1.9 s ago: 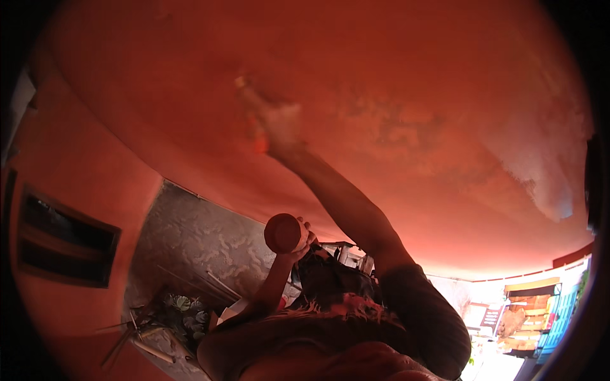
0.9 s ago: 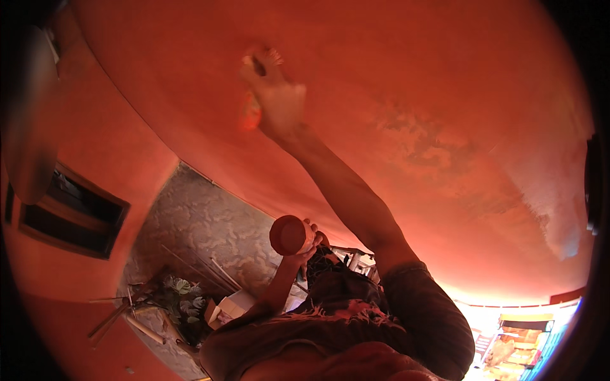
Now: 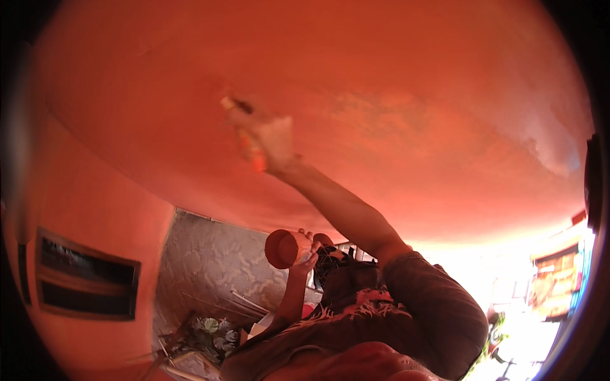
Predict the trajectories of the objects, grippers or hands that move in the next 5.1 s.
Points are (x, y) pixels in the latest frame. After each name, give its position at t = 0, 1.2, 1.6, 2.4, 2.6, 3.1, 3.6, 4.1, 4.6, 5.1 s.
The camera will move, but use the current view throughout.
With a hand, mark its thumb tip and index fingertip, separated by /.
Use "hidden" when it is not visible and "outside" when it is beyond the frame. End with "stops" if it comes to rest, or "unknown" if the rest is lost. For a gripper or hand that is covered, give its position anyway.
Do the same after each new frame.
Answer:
wide paintbrush with orange-tipped handle: (238, 119) (388, 239) (330, 279) (314, 280) (329, 273) (332, 264) (343, 261) (347, 251) (347, 245) (345, 244)
small paint cup: (288, 250) (323, 251) (313, 267) (312, 272) (323, 267) (324, 264) (339, 260) (349, 261) stops
left hand: (287, 242)/(302, 230) (303, 241)/(327, 239) (296, 252)/(318, 250) (292, 254)/(314, 254) (303, 249)/(327, 248) (308, 246)/(331, 244) (316, 244)/(339, 240) (327, 245)/(351, 242) (330, 245)/(353, 242) (332, 244)/(354, 243)
right hand: (247, 134)/(235, 107) (394, 245)/(407, 244) (332, 283)/(342, 275) (313, 279)/(314, 279) (324, 271)/(327, 272) (325, 264)/(333, 265) (338, 257)/(345, 258) (344, 253)/(344, 243) (348, 247)/(346, 238) (345, 243)/(345, 238)

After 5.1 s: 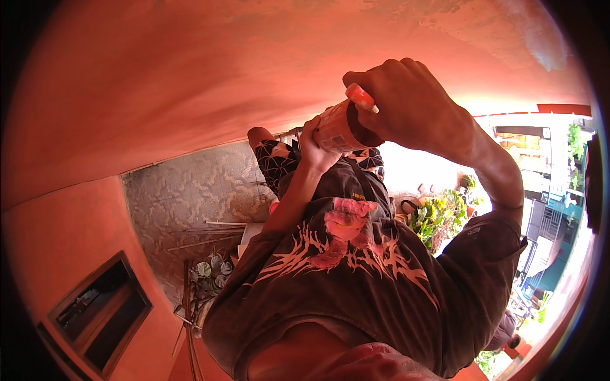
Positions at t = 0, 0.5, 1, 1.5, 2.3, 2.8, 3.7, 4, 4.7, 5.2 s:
wide paintbrush with orange-tipped handle: (360, 100) (392, 90) (393, 116) (395, 126) (396, 123) (400, 85) (361, 80) (351, 69) (220, 15) (458, 26)
small paint cup: (344, 127) (351, 122) (346, 120) (356, 131) (360, 133) (341, 115) (318, 102) (302, 93) (224, 115) (229, 108)
left hand: (310, 115)/(339, 107) (310, 112)/(337, 101) (306, 115)/(336, 104) (320, 114)/(347, 106) (325, 114)/(351, 107) (300, 107)/(331, 99) (277, 98)/(308, 84) (268, 94)/(299, 82) (209, 129)/(232, 103) (215, 120)/(240, 95)
right hand: (361, 97)/(356, 91) (392, 101)/(390, 99) (406, 131)/(394, 125) (410, 133)/(401, 131) (411, 129)/(396, 132) (424, 73)/(417, 71) (381, 69)/(369, 61) (372, 64)/(363, 53) (210, 28)/(200, 2) (443, 20)/(449, 15)

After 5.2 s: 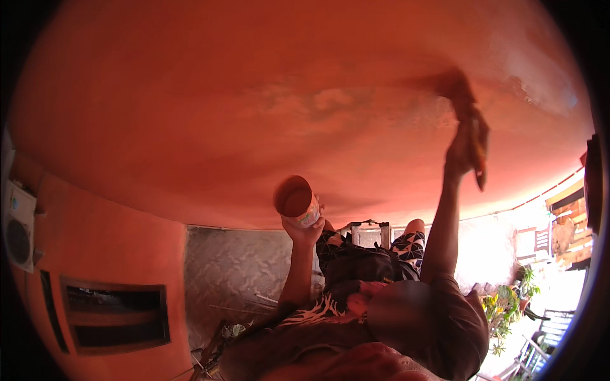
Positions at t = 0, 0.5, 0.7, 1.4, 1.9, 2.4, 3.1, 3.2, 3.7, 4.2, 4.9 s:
wide paintbrush with orange-tipped handle: (471, 122) (322, 115) (258, 142) (334, 110) (486, 103) (245, 114) (456, 117) (370, 127) (472, 131) (382, 117) (449, 111)
small paint cup: (296, 200) (299, 200) (289, 202) (290, 209) (289, 212) (292, 209) (296, 204) (296, 206) (308, 196) (297, 196) (301, 196)
left hand: (284, 206)/(305, 192) (288, 205)/(309, 194) (279, 204)/(303, 193) (280, 217)/(295, 199) (279, 221)/(295, 202) (279, 217)/(299, 198) (287, 210)/(303, 196) (285, 208)/(304, 195) (303, 197)/(324, 188) (299, 192)/(318, 188) (305, 192)/(322, 188)
right hand: (458, 121)/(463, 113) (321, 128)/(319, 109) (269, 144)/(251, 121) (328, 117)/(325, 93) (450, 109)/(459, 91) (253, 128)/(236, 99) (445, 126)/(452, 118) (359, 135)/(363, 119) (470, 131)/(473, 122) (389, 122)/(391, 106) (445, 115)/(449, 104)

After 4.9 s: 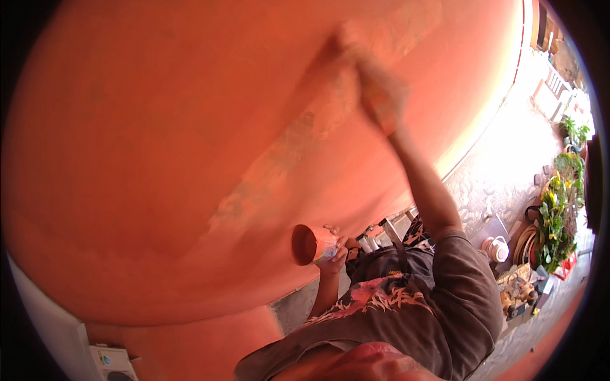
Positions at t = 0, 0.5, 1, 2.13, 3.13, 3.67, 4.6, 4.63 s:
wide paintbrush with orange-tipped handle: (364, 69) (351, 75) (364, 71) (403, 58) outside (297, 136) (428, 6) (431, 6)
small paint cup: (313, 245) (315, 243) (321, 230) (333, 214) (345, 226) (342, 234) (331, 243) (331, 242)
left hand: (314, 239)/(326, 226) (315, 239)/(328, 226) (323, 226)/(337, 215) (341, 206)/(353, 200) (345, 216)/(360, 207) (341, 231)/(357, 219) (332, 238)/(347, 225) (331, 237)/(347, 225)
right hand: (364, 76)/(357, 62) (351, 75)/(335, 70) (369, 81)/(360, 62) (403, 55)/(399, 51) (449, 2)/outside (293, 140)/(267, 128) (405, 11)/(396, 2) (410, 8)/outside

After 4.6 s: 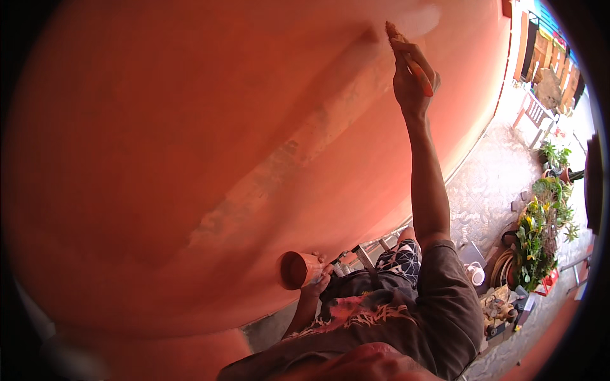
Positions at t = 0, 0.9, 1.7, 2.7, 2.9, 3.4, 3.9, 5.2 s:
wide paintbrush with orange-tipped handle: (406, 55) (436, 43) (458, 34) (294, 145) (246, 185) (394, 74) (277, 187) (389, 87)
small paint cup: (299, 270) (311, 250) (313, 230) (314, 256) (310, 261) (309, 270) (298, 285) (299, 287)
left hand: (300, 266)/(315, 255) (309, 250)/(324, 242) (321, 224)/(334, 219) (310, 252)/(328, 242) (304, 259)/(323, 246) (296, 275)/(315, 260) (292, 290)/(306, 270) (292, 292)/(308, 273)
right hand: (386, 58)/(379, 49) (422, 48)/(415, 37) (452, 33)/(444, 26) (299, 147)/(287, 127) (255, 182)/(244, 176) (386, 76)/(379, 70) (281, 194)/(268, 186) (374, 96)/(376, 85)

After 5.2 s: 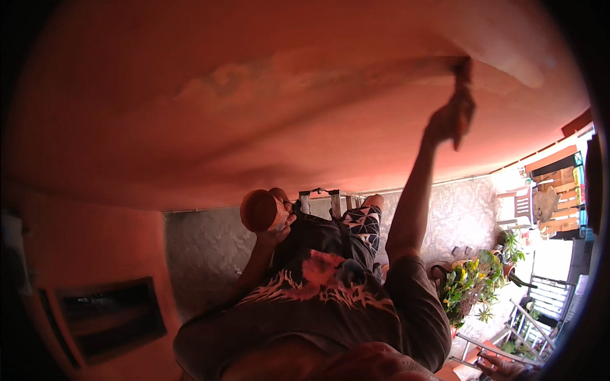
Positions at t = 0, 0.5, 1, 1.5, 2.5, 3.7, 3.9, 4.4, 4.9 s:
wide paintbrush with orange-tipped handle: (462, 98) (393, 89) (377, 125) (322, 159) (282, 177) (281, 177) (281, 169) (308, 199) (319, 174)
small paint cup: (263, 211) (257, 209) (283, 206) (291, 190) (288, 194) (299, 196) (302, 194) (304, 198) (308, 188)
left hand: (254, 214)/(278, 201) (257, 206)/(278, 195) (262, 201)/(291, 190) (268, 194)/(290, 175) (259, 187)/(280, 173) (272, 187)/(295, 176) (271, 185)/(296, 175) (274, 185)/(299, 176) (276, 182)/(300, 172)
right hand: (446, 93)/(453, 87) (400, 100)/(398, 90) (387, 128)/(392, 116) (326, 159)/(329, 146) (271, 186)/(274, 184) (283, 181)/(283, 177) (281, 178)/(281, 173) (317, 205)/(307, 202) (327, 184)/(315, 182)

